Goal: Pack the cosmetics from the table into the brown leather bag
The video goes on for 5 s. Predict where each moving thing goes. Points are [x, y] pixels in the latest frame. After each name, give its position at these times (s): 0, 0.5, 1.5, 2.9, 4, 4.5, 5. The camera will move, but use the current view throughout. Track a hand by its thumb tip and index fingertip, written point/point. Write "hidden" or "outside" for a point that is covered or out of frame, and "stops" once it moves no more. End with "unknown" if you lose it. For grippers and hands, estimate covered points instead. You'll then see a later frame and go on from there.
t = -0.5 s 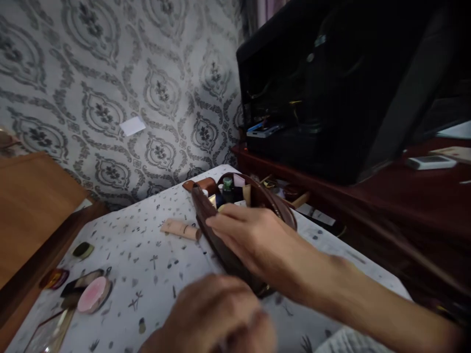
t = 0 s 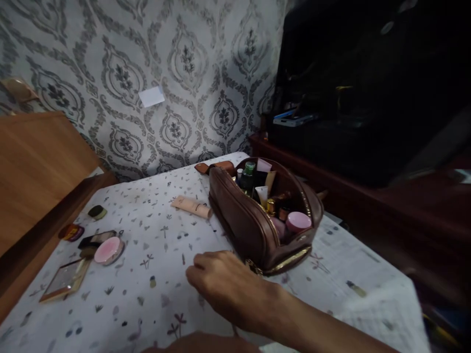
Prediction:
foundation bottle with black cap: [99, 239] [99, 239] [99, 239] [155, 216] [170, 225] [173, 220] [173, 220]
right hand: [203, 281]/[196, 287] [170, 243]/[167, 253] [168, 244]/[170, 255] [171, 242]/[173, 253] [174, 244]/[174, 253] [174, 259]/[177, 256] [172, 267]/[172, 263]

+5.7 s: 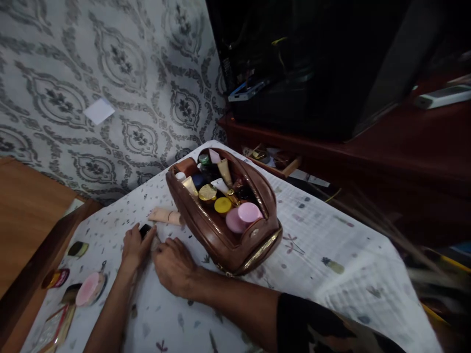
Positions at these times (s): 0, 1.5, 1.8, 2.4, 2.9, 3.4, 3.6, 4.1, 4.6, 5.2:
foundation bottle with black cap: [144, 233] [160, 250] [158, 250] [155, 251] [155, 249] [154, 253] [155, 253] [153, 251] [143, 253] [142, 255]
left hand: [153, 226]/[139, 223] [161, 260]/[156, 260] [156, 261]/[154, 262] [150, 262]/[154, 257] [154, 261]/[155, 256] [157, 260]/[155, 255] [158, 260]/[155, 255] [157, 260]/[152, 241] [142, 257]/[151, 245] [138, 258]/[153, 247]
right hand: [158, 264]/[156, 262] [164, 229]/[166, 224] unknown

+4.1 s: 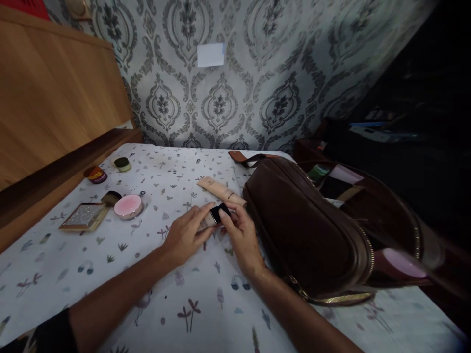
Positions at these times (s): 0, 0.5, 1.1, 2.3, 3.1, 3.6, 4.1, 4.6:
foundation bottle with black cap: [213, 216] [211, 212] [211, 214] [223, 209] [440, 207] [416, 199] [453, 201] hidden
left hand: [212, 226]/[213, 206] [213, 216]/[215, 209] [211, 215]/[216, 212] [214, 211]/[206, 201] [437, 178]/[351, 198] [387, 201]/[333, 194] [307, 213]/[307, 208] [304, 216]/[314, 217]
right hand: [219, 210]/[221, 206] [224, 206]/[218, 204] [223, 205]/[217, 207] [219, 220]/[235, 203] outside outside [450, 195]/outside [323, 190]/[305, 175]

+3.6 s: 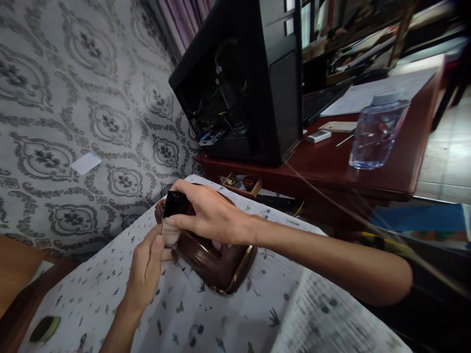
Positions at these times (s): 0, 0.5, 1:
left hand: [163, 230]/[174, 223] [164, 251]/[171, 242] [166, 253]/[174, 246]
right hand: [167, 220]/[169, 203] [175, 211]/[173, 198] [171, 223]/[159, 222]

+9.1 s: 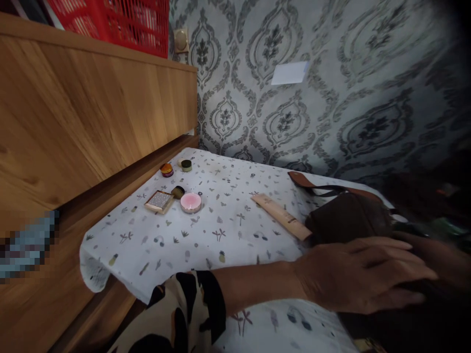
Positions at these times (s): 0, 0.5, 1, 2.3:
left hand: [419, 292]/[415, 271] [435, 297]/[434, 275] [420, 299]/outside [407, 246]/outside

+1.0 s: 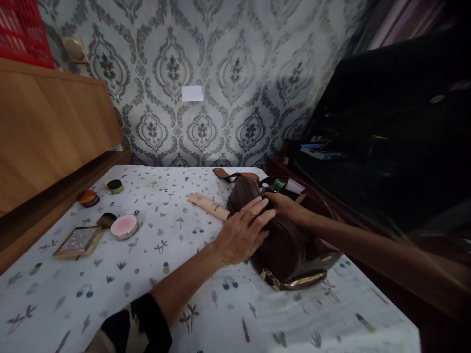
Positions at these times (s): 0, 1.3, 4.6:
left hand: [268, 231]/[278, 212] [258, 204]/[281, 202] [121, 190]/[115, 181]
right hand: [264, 208]/[257, 203] [264, 205]/[256, 202] [258, 237]/[251, 219]

